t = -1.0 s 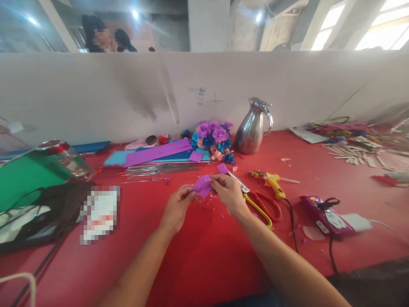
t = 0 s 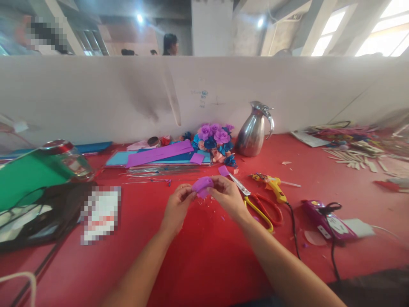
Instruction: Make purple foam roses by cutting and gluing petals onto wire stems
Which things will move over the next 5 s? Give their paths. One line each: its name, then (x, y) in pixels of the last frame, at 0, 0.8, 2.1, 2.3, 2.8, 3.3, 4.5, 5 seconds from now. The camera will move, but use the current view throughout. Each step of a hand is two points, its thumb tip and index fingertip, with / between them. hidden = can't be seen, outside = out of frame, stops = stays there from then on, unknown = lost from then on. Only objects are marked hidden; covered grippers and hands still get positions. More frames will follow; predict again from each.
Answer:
left hand: (197, 192)/(200, 194) (196, 192)/(197, 197) (197, 193)/(196, 202) (198, 193)/(198, 200) (194, 189)/(198, 193) (201, 198)/(201, 200) (199, 194)/(200, 194) (200, 194)/(199, 192)
right hand: (208, 190)/(205, 183) (209, 187)/(204, 187) (208, 190)/(203, 189) (206, 193)/(204, 192) (205, 192)/(203, 192) (205, 193)/(209, 196) (205, 192)/(204, 200) (205, 192)/(201, 197)

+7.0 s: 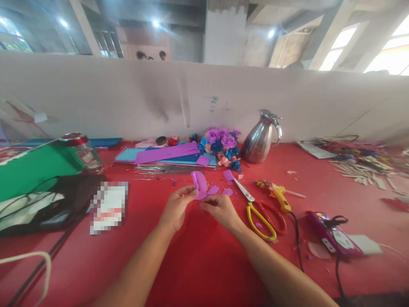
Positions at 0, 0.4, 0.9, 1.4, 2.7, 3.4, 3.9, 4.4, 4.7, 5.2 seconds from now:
purple petal rolled into a rose bud: (199, 181) (190, 177) (192, 182) (193, 184) (196, 188) (200, 186) (199, 185) (201, 189) stops
left hand: (200, 191)/(197, 189) (191, 187)/(188, 186) (196, 189)/(193, 190) (199, 192)/(195, 194) (205, 197)/(202, 198) (204, 197)/(206, 194) stops
right hand: (200, 204)/(199, 208) (234, 176)/(232, 175) (202, 199)/(200, 201) (203, 200)/(199, 205) (202, 205)/(195, 209) (201, 203)/(194, 207) (201, 203)/(198, 209) (203, 202)/(201, 209) (204, 202)/(200, 207) (203, 201)/(203, 211)

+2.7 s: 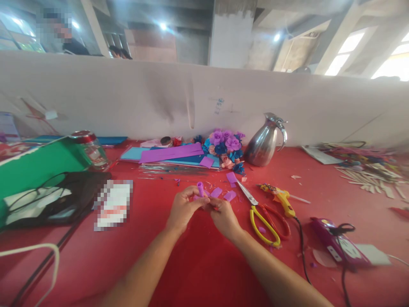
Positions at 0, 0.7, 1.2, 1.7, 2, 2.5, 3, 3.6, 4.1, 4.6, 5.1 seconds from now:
purple petal rolled into a rose bud: (201, 188) (204, 187) (203, 186) (205, 190) (206, 190) (205, 190) (205, 191) (204, 191) (204, 187) (206, 185) (212, 188)
left hand: (209, 198)/(206, 199) (209, 198)/(210, 195) (206, 196)/(209, 194) (208, 198)/(210, 196) (208, 198)/(211, 195) (208, 199)/(211, 195) (209, 198)/(211, 196) (207, 196)/(209, 194) (205, 195)/(206, 194) stops
right hand: (205, 205)/(198, 210) (205, 203)/(198, 207) (204, 204)/(202, 210) (207, 203)/(204, 210) (208, 203)/(203, 207) (207, 201)/(206, 212) (208, 202)/(206, 210) (209, 203)/(206, 210) (205, 200)/(201, 205) (212, 193)/(212, 190) (217, 191)/(216, 193)

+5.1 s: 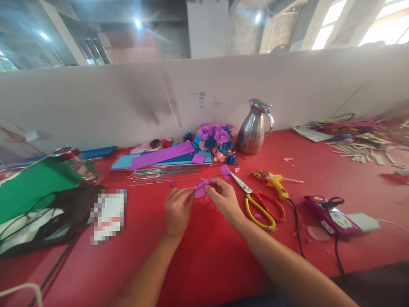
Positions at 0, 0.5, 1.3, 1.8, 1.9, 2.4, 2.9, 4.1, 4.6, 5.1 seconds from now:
left hand: (194, 193)/(195, 192) (195, 194)/(197, 192) (198, 195)/(202, 193) (197, 193)/(200, 193) (197, 193)/(200, 192) (198, 195)/(202, 194) (201, 196)/(201, 199) (198, 194)/(196, 200) stops

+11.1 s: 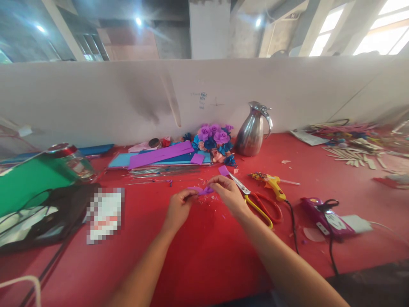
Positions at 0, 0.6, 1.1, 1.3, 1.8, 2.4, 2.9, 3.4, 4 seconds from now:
purple petal rolled into a rose bud: (203, 191) (202, 186) (201, 184) (196, 178) (177, 174) (173, 183) (178, 185) (180, 186) (185, 187)
thin purple petal: (199, 194) (199, 194) (199, 194) (199, 194) (223, 163) (196, 189) (195, 191) (196, 191) (195, 195)
left hand: (197, 196)/(201, 195) (196, 194)/(197, 194) (195, 191)/(195, 192) (191, 187)/(189, 189) (179, 186)/(178, 190) (189, 186)/(190, 185) (193, 191)/(190, 190) (194, 193)/(192, 193) (190, 192)/(190, 191)
right hand: (212, 185)/(209, 186) (209, 186)/(209, 188) (209, 188)/(208, 189) (214, 182)/(212, 185) (227, 160)/(225, 157) (200, 189)/(203, 192) (201, 191)/(202, 193) (216, 179)/(213, 177) (211, 194)/(202, 192)

